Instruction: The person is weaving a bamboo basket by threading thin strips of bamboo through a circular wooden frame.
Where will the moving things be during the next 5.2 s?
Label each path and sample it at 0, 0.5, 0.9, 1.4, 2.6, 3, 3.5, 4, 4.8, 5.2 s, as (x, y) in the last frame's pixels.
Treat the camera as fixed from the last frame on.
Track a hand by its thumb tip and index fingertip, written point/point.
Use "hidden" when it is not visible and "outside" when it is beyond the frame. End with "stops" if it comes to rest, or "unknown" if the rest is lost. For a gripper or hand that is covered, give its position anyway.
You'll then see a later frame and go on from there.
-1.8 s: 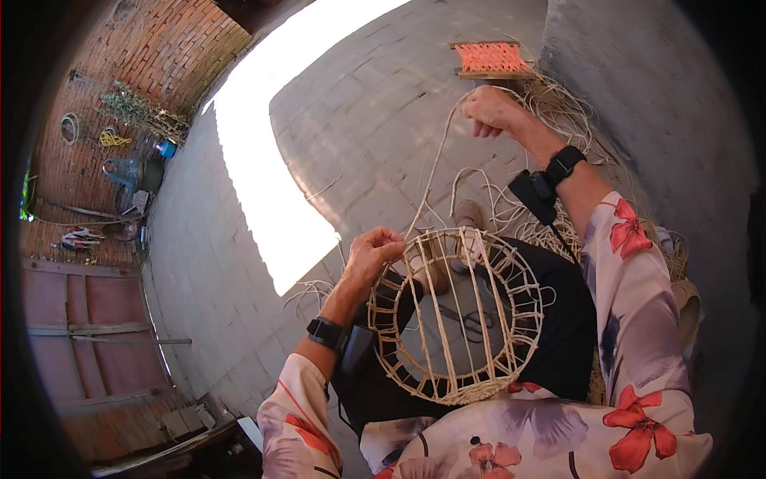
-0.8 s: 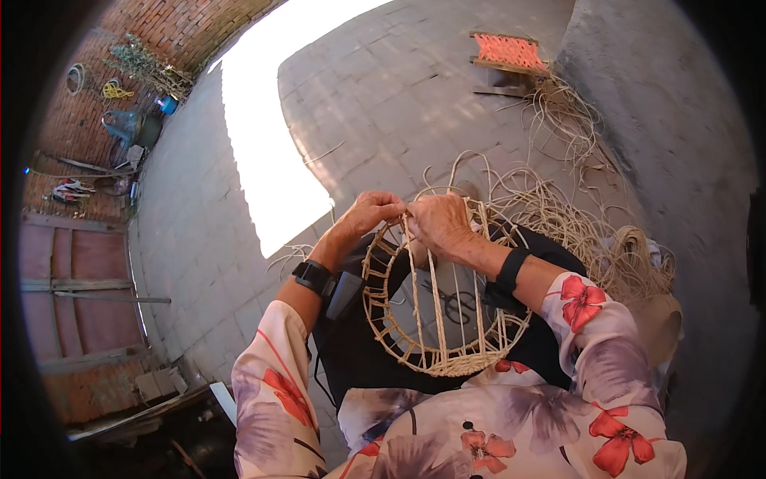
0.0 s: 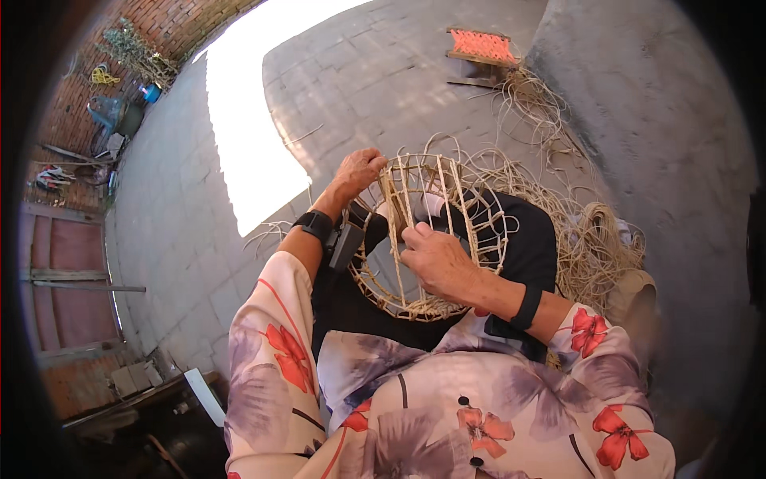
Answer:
long beige weaving strand: (395, 222) (395, 257) (395, 275) (398, 275) (403, 286) (280, 335) (367, 359) (373, 350) (348, 346) (377, 370)
left hand: (384, 159)/(380, 164) (361, 165)/(360, 166) (381, 311)/(380, 307) (385, 285)/(398, 260) (414, 324)/(398, 306) (229, 344)/(224, 334) (275, 261)/(269, 244) (338, 204)/(335, 189) (183, 336)/(180, 335) (383, 306)/(382, 294)
right hand: (415, 263)/(415, 263) (423, 296)/(414, 294) (420, 291)/(408, 292) (426, 294)/(408, 298) (398, 267)/(396, 279) (410, 271)/(408, 279) (406, 285)/(401, 296) (407, 284)/(405, 295) (421, 326)/(424, 337) (418, 346)/(425, 351)

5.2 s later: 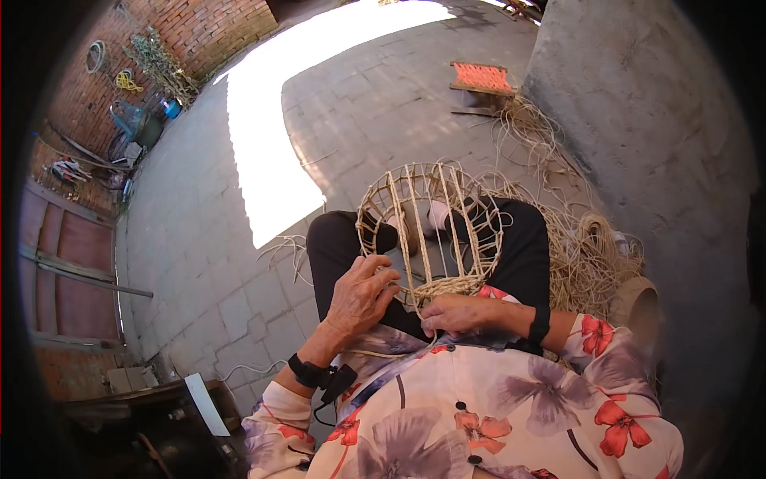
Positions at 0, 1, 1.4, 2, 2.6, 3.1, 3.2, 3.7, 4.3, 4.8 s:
long beige weaving strand: (385, 354) (403, 347) (410, 334) (415, 319) (413, 322) (411, 328) (411, 328) (413, 330) (413, 331) (407, 331)
left hand: (394, 288)/(393, 275) (408, 298)/(399, 288) (405, 290)/(415, 268) (402, 290)/(420, 258) (405, 289)/(417, 255) (409, 286)/(410, 248) (408, 286)/(412, 247) (405, 288)/(406, 244) (405, 285)/(423, 246) (401, 288)/(423, 252)
right hand: (426, 329)/(432, 337) (425, 332)/(437, 340) (442, 310)/(442, 312) (448, 287)/(445, 291) (418, 275)/(404, 247) (411, 269)/(404, 238) (409, 270)/(400, 237) (409, 268)/(401, 238) (432, 261)/(421, 240) (430, 335)/(401, 317)

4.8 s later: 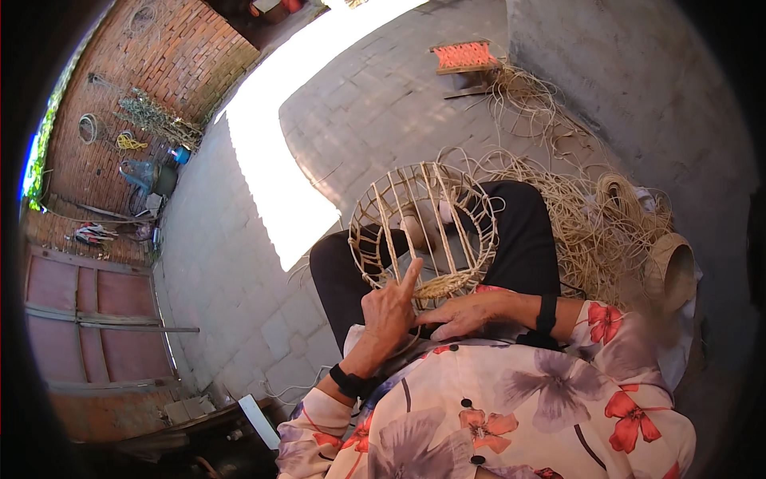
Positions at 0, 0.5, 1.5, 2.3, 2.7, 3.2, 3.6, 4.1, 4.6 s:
round woven basket frame: (424, 234) (424, 234) (423, 235) (423, 238) (434, 234) (409, 253) (417, 241) (427, 259) (423, 235)
long beige weaving strand: (414, 338) (403, 333) (399, 326) (379, 224) (518, 164) (349, 146) (326, 174) (459, 133) (401, 258)
left hand: (404, 296)/(417, 258) (400, 294)/(406, 261) (395, 291)/(377, 259) (297, 278)/(304, 242) (335, 238)/(344, 215) (307, 200)/(331, 210) (284, 215)/(309, 221) (438, 203)/(440, 199) (352, 205)/(356, 203)
right hand: (436, 339)/(408, 325) (426, 344)/(404, 309) (442, 327)/(424, 318) (427, 202)/(438, 201) (685, 92)/(664, 103) (585, 170)/(586, 154) (440, 266)/(440, 274) (399, 328)/(397, 326) (423, 325)/(424, 317)

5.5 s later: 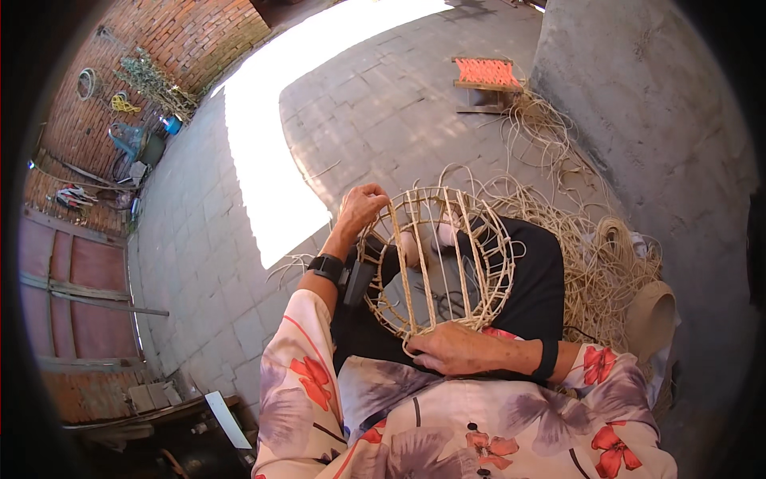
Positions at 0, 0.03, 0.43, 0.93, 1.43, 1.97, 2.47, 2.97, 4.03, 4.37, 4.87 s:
long beige weaving strand: (405, 278) (405, 278) (407, 282) (411, 296) (413, 305) (410, 309) (408, 342) (409, 343) (410, 319) (412, 322) (519, 276)
left hand: (384, 201)/(383, 203) (385, 201)/(384, 203) (391, 198)/(388, 203) (394, 193)/(392, 198) (398, 195)/(393, 198) (393, 197)/(388, 201) (404, 331)/(401, 321) (406, 333)/(405, 327) (404, 327)/(397, 326) (404, 335)/(404, 327) (401, 330)/(401, 320)
right hand: (420, 361)/(413, 352) (420, 361)/(413, 352) (420, 360)/(422, 352) (429, 369)/(428, 359) (423, 369)/(423, 361) (417, 369)/(420, 363) (419, 366)/(423, 360) (423, 370)/(425, 365) (423, 320)/(392, 280) (437, 320)/(414, 295) (577, 220)/(583, 207)

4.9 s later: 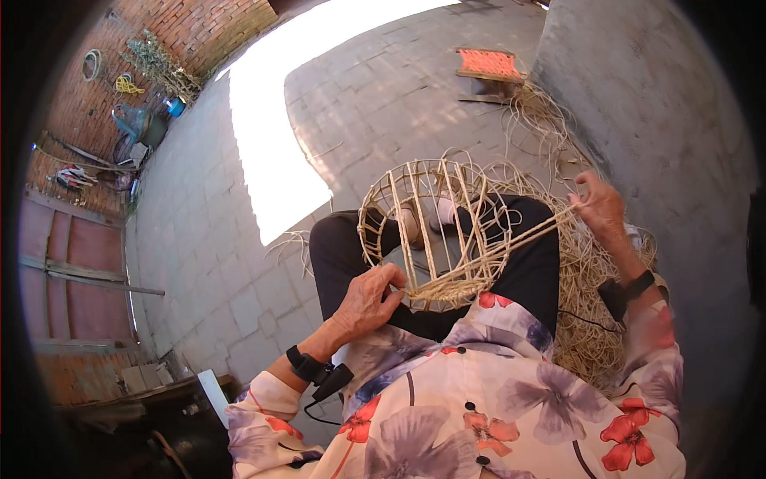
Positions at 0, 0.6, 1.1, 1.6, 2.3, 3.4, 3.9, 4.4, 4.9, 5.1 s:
long beige weaving strand: (515, 243) (531, 257) (505, 251) (500, 287) (516, 236) (453, 239) (497, 220) (459, 243) (532, 256) (577, 265)
left hand: (398, 294)/(399, 283) (401, 292)/(413, 283) (397, 290)/(407, 285) (405, 294)/(417, 282) (406, 298)/(420, 283) (434, 281)/(431, 278) (465, 272)/(458, 267) (465, 289)/(458, 281) (463, 294)/(456, 279) (468, 284)/(463, 269)
right hand: (570, 196)/(576, 184) (617, 235)/(619, 219) (538, 239)/(547, 240) (534, 297)/(527, 305) (481, 259)/(482, 273) (464, 252)/(463, 241) (515, 230)/(513, 235) (467, 249)/(463, 245) (574, 276)/(570, 253) (675, 296)/(674, 295)

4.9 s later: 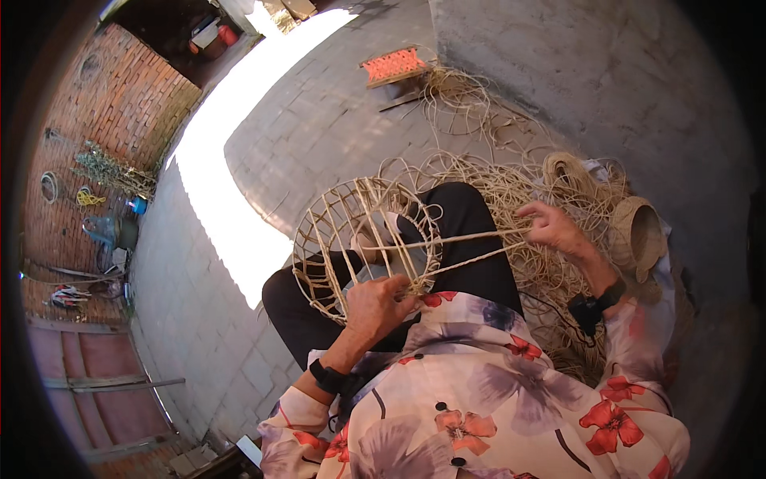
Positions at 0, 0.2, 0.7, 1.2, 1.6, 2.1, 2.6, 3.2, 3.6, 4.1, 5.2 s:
long beige weaving strand: (479, 236) (550, 223) (471, 225) (468, 225) (474, 237) (486, 235) (447, 286) (433, 251) (430, 237) (425, 246) (492, 243)
left hand: (414, 298)/(404, 286) (413, 287)/(406, 275) (418, 292)/(414, 272) (417, 293)/(413, 273) (394, 284)/(411, 268) (390, 290)/(409, 269) (412, 262)/(421, 253) (420, 283)/(425, 272) (411, 276)/(427, 257) (409, 299)/(403, 278) (415, 303)/(402, 289)
right hand: (530, 239)/(519, 218) (664, 212)/(662, 212) (495, 210)/(485, 186) (484, 227)/(491, 228) (540, 200)/(537, 187) (448, 284)/(448, 279) (456, 290)/(460, 286) (428, 236)/(428, 231) (436, 285)/(437, 279) (436, 290)/(431, 277) (546, 215)/(546, 206)

